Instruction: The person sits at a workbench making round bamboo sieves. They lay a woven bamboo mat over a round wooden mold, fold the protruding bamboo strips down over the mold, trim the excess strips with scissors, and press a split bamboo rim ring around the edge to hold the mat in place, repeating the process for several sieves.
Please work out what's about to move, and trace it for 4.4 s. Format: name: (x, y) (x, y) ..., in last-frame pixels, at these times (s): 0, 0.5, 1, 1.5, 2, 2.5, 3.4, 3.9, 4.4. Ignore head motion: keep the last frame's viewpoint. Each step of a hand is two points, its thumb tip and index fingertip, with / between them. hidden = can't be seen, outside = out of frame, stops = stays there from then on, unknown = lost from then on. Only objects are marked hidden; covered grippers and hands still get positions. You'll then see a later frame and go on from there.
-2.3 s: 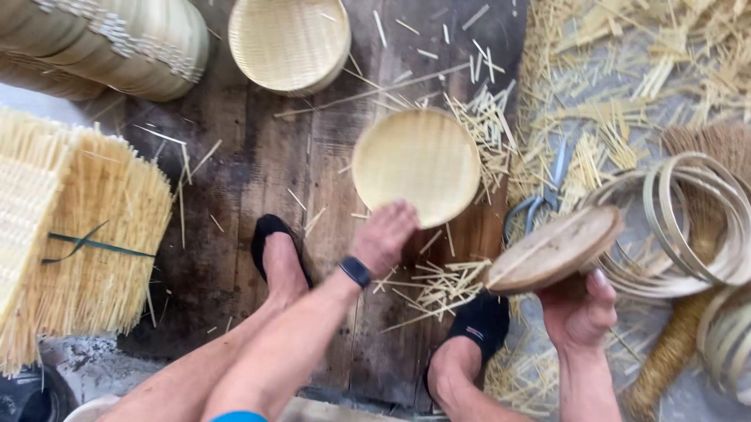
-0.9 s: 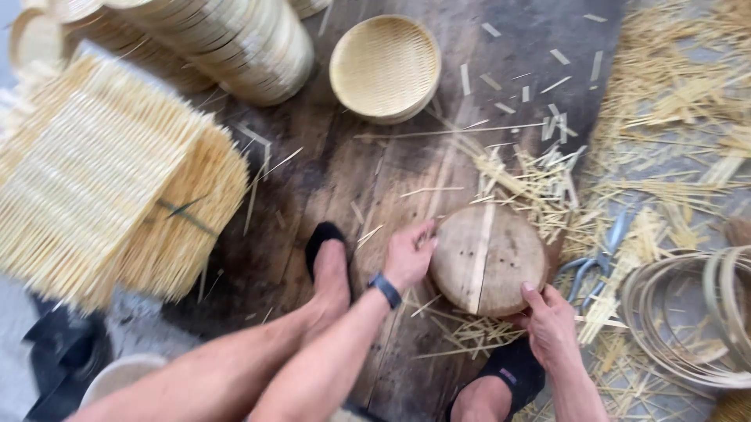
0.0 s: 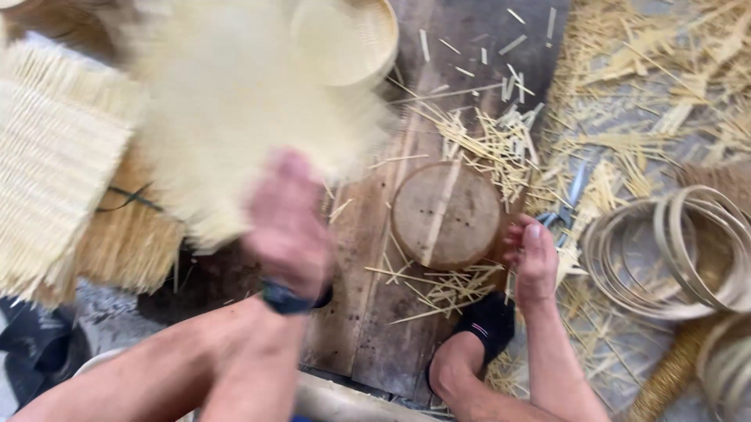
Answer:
woven bamboo mat: (252, 111) (460, 219) (450, 215) (470, 212) stops
split bamboo rim ring: (706, 246) (706, 246) (706, 246) (707, 203) (544, 190) (495, 193) (465, 211) (466, 215) (474, 217)
left hand: (290, 208)/(309, 162) (411, 205)/(385, 178) (410, 207)/(390, 191) (446, 172)/(423, 140) (445, 149)/(458, 166) (426, 150)/(430, 166) (414, 198)/(407, 191) (413, 202)/(408, 198) (464, 171)/(462, 152)
right hand: (533, 229)/(520, 219) (525, 236)/(520, 232) (637, 238)/(654, 235) (682, 277)/(689, 280) (684, 157)/(631, 186) (576, 183)/(560, 189) (523, 213)/(529, 208) (520, 218)/(527, 211) (431, 258)/(452, 209)

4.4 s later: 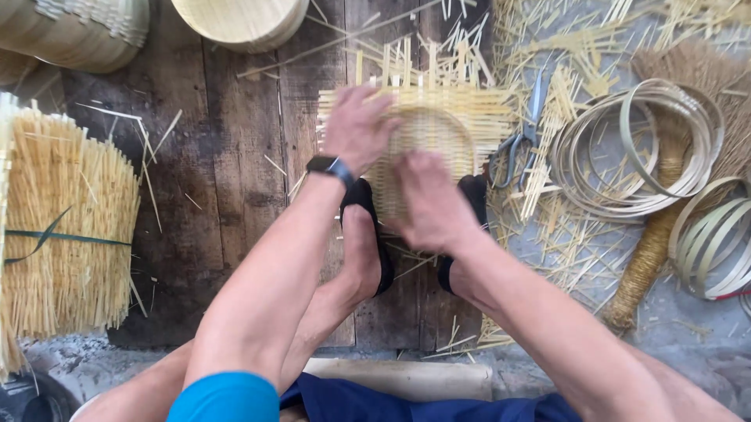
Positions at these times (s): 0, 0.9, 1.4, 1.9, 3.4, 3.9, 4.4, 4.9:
round wooden mold: hidden hidden hidden (415, 174) (427, 141) (428, 153) (431, 158) (430, 168)
woven bamboo mat: (417, 162) (417, 164) (438, 123) (425, 175) (433, 142) (434, 148) (433, 157) (428, 163)
split bamboo rim ring: (419, 168) (416, 170) (435, 118) (419, 175) (429, 142) (431, 151) (431, 157) (430, 166)
large gray metal scissors: (526, 136) (526, 136) (526, 136) (526, 136) (531, 148) (509, 151) (510, 149) (495, 141)
left hand: (397, 118)/(390, 97) (412, 97)/(406, 115) (433, 119)/(423, 85) (416, 222)/(432, 193) (438, 180)/(428, 122) (449, 185)/(417, 118) (442, 188)/(446, 123) (431, 185)/(427, 119)
right hand: (386, 224)/(395, 164) (437, 107)/(434, 115) (594, 139)/(596, 144) (491, 182)/(509, 164) (525, 170)/(551, 159) (528, 163)/(540, 162) (518, 160)/(541, 159) (497, 158)/(528, 147)

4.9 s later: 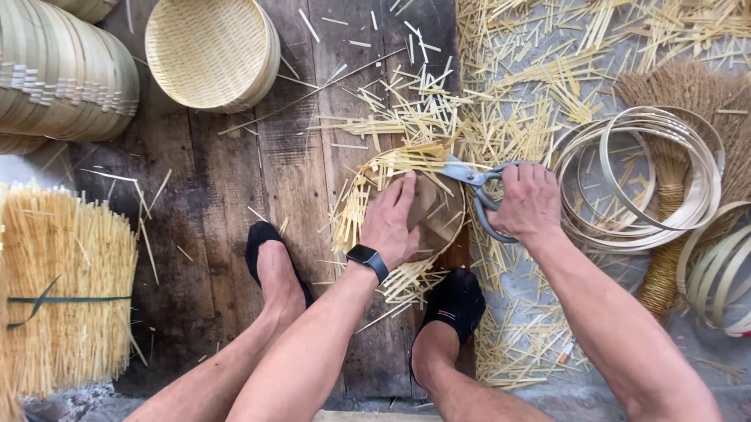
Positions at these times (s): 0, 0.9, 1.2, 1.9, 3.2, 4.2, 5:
round wooden mold: (413, 211) (404, 212) (407, 204) (403, 211) (405, 222) (396, 224) (416, 241)
woven bamboo mat: (405, 211) (398, 212) (402, 204) (399, 207) (405, 222) (396, 224) (416, 241)
split bamboo rim ring: (411, 211) (404, 212) (407, 204) (403, 211) (405, 222) (396, 224) (416, 241)
large gray metal scissors: (476, 179) (483, 187) (475, 176) (485, 187) (467, 187) (485, 179) (517, 161)
left hand: (417, 227)/(405, 165) (402, 239)/(436, 192) (436, 226)/(376, 174) (421, 248)/(402, 175) (403, 240)/(423, 190) (389, 256)/(429, 234) (427, 184)/(417, 185)
right hand: (483, 194)/(513, 181) (507, 192)/(521, 191) (481, 195)/(513, 175) (499, 195)/(512, 193) (493, 201)/(507, 177) (502, 203)/(514, 198) (456, 215)/(466, 219)

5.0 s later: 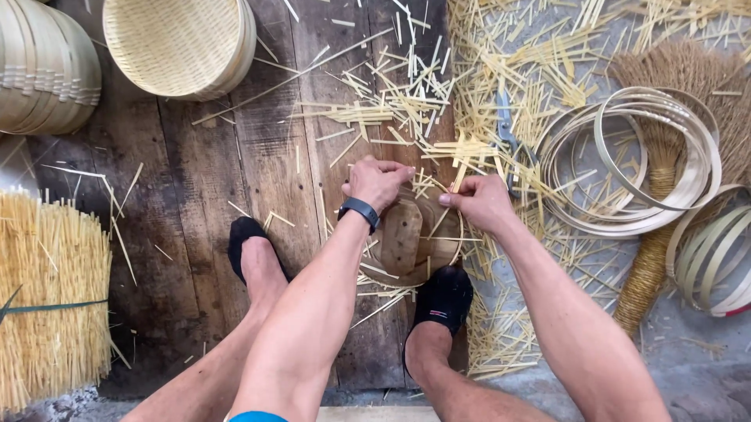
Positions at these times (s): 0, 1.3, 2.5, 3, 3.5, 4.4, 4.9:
round wooden mold: (404, 232) (405, 208) (418, 217) (396, 216) (442, 222) (512, 224) (504, 231)
woven bamboo mat: (404, 232) (404, 211) (418, 219) (395, 221) (373, 229) (168, 29) (165, 33)
split bamboo rim ring: (404, 232) (404, 211) (418, 219) (395, 221) (373, 229) (168, 29) (165, 33)
left hand: (414, 173)/(403, 174) (381, 245)/(385, 246) (372, 206)/(356, 198) (334, 230)/(352, 220) (310, 213)/(334, 231) (209, 117)/(221, 95) (201, 108)/(211, 87)
right hand: (443, 204)/(454, 207) (445, 240)/(441, 242) (458, 224)/(474, 217) (388, 242)/(418, 206) (457, 221)/(444, 205) (549, 226)/(531, 212) (535, 227)/(524, 213)

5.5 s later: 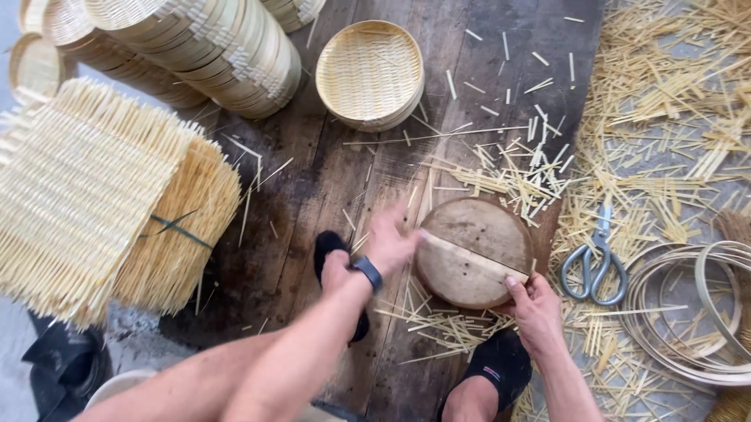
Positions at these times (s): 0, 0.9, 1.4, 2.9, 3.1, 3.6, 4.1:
woven bamboo mat: (88, 199) (83, 185) (339, 135) (480, 253) stops
split bamboo rim ring: (728, 301) (728, 301) (728, 301) (577, 259) (567, 226) (509, 263) (477, 251)
woven bamboo mat: hidden hidden (142, 149) (256, 157) stops
left hand: (419, 226)/(405, 199) (131, 223)/(109, 192) (358, 255)/(361, 220) (502, 204)/(522, 203) (464, 203)/(478, 219) (446, 202)/(435, 228) (429, 233)/(425, 222)
right hand: (512, 277)/(509, 269) (516, 293)/(508, 293) (589, 293)/(549, 276) (725, 329)/(696, 310) (737, 249)/(663, 249) (625, 245)/(618, 276) (536, 270)/(545, 259)

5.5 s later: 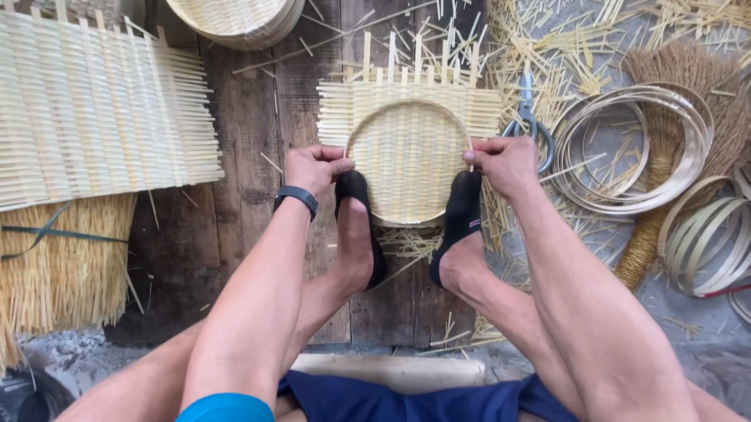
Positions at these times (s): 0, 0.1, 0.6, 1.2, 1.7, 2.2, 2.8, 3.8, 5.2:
round wooden mold: hidden hidden hidden hidden (405, 126) (405, 155) (416, 160) stops
large gray metal scissors: (527, 123) (527, 123) (527, 123) (527, 123) (527, 123) (518, 134) (509, 165) (491, 151) (499, 151)
woven bamboo mat: (408, 152) (408, 152) (424, 160) (417, 171) (410, 126) (401, 157) (412, 165) (418, 173) (411, 167)
split bamboo rim ring: (410, 162) (412, 167) (424, 170) (418, 171) (409, 130) (405, 155) (416, 160) stops
left hand: (349, 163)/(344, 156) (353, 166)/(346, 155) (416, 111)/(417, 108) (410, 100)/(403, 113) (417, 170)/(430, 174) (436, 188)/(408, 118) (422, 198)/(425, 128) (420, 192)/(437, 141) (440, 187)/(415, 131)
right hand: (469, 155)/(475, 147) (461, 157)/(475, 129) (393, 211)/(389, 171) (444, 108)/(443, 131) (571, 192)/(568, 194) (503, 173)/(536, 158) (497, 192)/(524, 175) (509, 162)/(522, 165) (523, 163)/(532, 164)

